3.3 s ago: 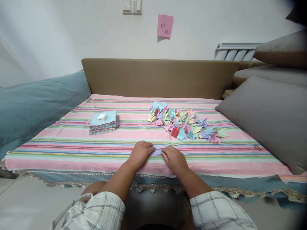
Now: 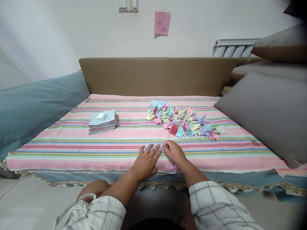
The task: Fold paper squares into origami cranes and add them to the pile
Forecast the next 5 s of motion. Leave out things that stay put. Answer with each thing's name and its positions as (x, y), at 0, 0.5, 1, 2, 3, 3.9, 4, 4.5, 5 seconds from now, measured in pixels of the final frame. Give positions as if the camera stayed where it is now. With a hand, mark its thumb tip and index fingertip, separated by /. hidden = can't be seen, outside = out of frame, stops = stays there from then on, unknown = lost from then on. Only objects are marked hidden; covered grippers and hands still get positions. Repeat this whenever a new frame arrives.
right hand: (166, 148)/(163, 147) (166, 147)/(164, 147) (168, 148)/(164, 147) (167, 144)/(166, 144) (168, 146)/(164, 144) (163, 146)/(165, 150) (163, 146)/(165, 150) (169, 153)/(160, 150) (165, 157)/(157, 146)

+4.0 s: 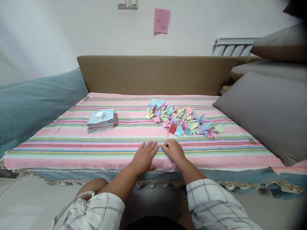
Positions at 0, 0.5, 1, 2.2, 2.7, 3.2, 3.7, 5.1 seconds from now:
lavender folded origami paper: (160, 148) (160, 148) (158, 150) (153, 147) (155, 147) (154, 147) (159, 147) (158, 148)
left hand: (155, 168)/(160, 146) (155, 168)/(160, 147) (155, 168)/(160, 147) (149, 166)/(153, 148) (149, 167)/(154, 151) unknown
right hand: (162, 145)/(164, 149) (167, 151)/(159, 148) (163, 155)/(156, 145) (154, 164)/(151, 151) (160, 156)/(159, 150) (162, 155)/(158, 150) (164, 145)/(159, 146) (157, 144)/(159, 145)

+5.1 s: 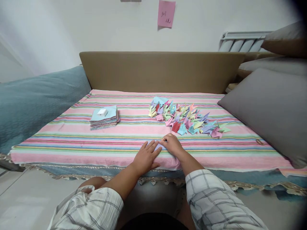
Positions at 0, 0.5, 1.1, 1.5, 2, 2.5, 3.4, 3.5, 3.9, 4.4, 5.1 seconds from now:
lavender folded origami paper: (160, 146) (161, 145) (161, 145) (162, 146) (161, 145) (162, 145) (158, 147) (157, 146) (155, 145) (149, 145) (159, 148)
left hand: (158, 166)/(162, 149) (159, 166)/(162, 147) (158, 165)/(163, 148) (158, 164)/(162, 146) (158, 165)/(161, 145) (158, 165)/(162, 148) (158, 164)/(162, 146) (158, 164)/(162, 146) (154, 166)/(159, 148) (142, 164)/(146, 147) (163, 163)/(162, 143)
right hand: (160, 142)/(161, 143) (163, 140)/(165, 142) (165, 141)/(164, 141) (167, 147)/(163, 144) (162, 142)/(165, 146) (166, 141)/(165, 143) (160, 158)/(157, 143) (157, 161)/(157, 144) (157, 161)/(158, 145) (157, 165)/(155, 150) (156, 166)/(154, 149)

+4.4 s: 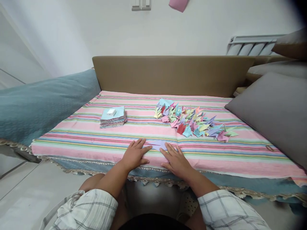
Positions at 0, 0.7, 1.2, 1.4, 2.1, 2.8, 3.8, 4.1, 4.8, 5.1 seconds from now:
lavender folded origami paper: (154, 144) (164, 148) (165, 146) (165, 147) (162, 147) (160, 145) stops
left hand: (147, 163)/(152, 147) (168, 163)/(167, 143) (164, 162)/(166, 144) (165, 162)/(166, 144) (162, 159)/(162, 142) (159, 152)/(160, 148) (159, 148)/(157, 148) (159, 147)/(157, 146) (158, 147)/(155, 149) (158, 147)/(155, 150)
right hand: (162, 164)/(160, 149) (161, 165)/(159, 149) (164, 164)/(162, 148) (167, 161)/(167, 148) (161, 162)/(162, 144) (163, 150)/(162, 146) (162, 147)/(163, 149) (161, 149)/(162, 148) (162, 146)/(164, 148) (162, 147)/(164, 148)

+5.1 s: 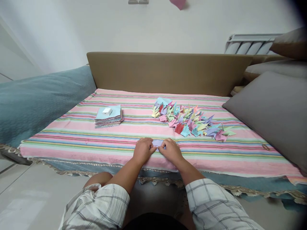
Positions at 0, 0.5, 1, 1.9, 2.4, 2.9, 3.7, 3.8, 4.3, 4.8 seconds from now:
left hand: (155, 148)/(152, 150) (154, 147)/(154, 147) (156, 150)/(158, 149) (156, 152)/(160, 149) (157, 151)/(159, 147) (158, 150)/(159, 149) (157, 147)/(155, 150) (157, 147)/(155, 150) (156, 148)/(156, 146) (155, 148)/(161, 145)
right hand: (160, 147)/(162, 149) (163, 148)/(163, 145) (163, 147)/(161, 146) (167, 151)/(161, 148) (162, 151)/(160, 149) (161, 151)/(160, 150) (162, 147)/(161, 150) stops

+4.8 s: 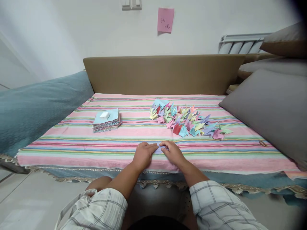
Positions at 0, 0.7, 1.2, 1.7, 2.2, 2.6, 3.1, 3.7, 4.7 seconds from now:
left hand: (153, 151)/(160, 147) (153, 153)/(159, 150) (147, 156)/(155, 151) (154, 157)/(154, 152) (153, 150)/(155, 150) (153, 153)/(157, 149) (158, 165)/(159, 148) (159, 164)/(160, 148) (157, 149)/(154, 151)
right hand: (163, 148)/(159, 146) (164, 155)/(161, 151) (159, 162)/(157, 149) (159, 161)/(156, 150) (161, 152)/(157, 149) (160, 146)/(159, 146) (159, 143)/(160, 146) (163, 145)/(162, 145) (162, 148)/(162, 152)

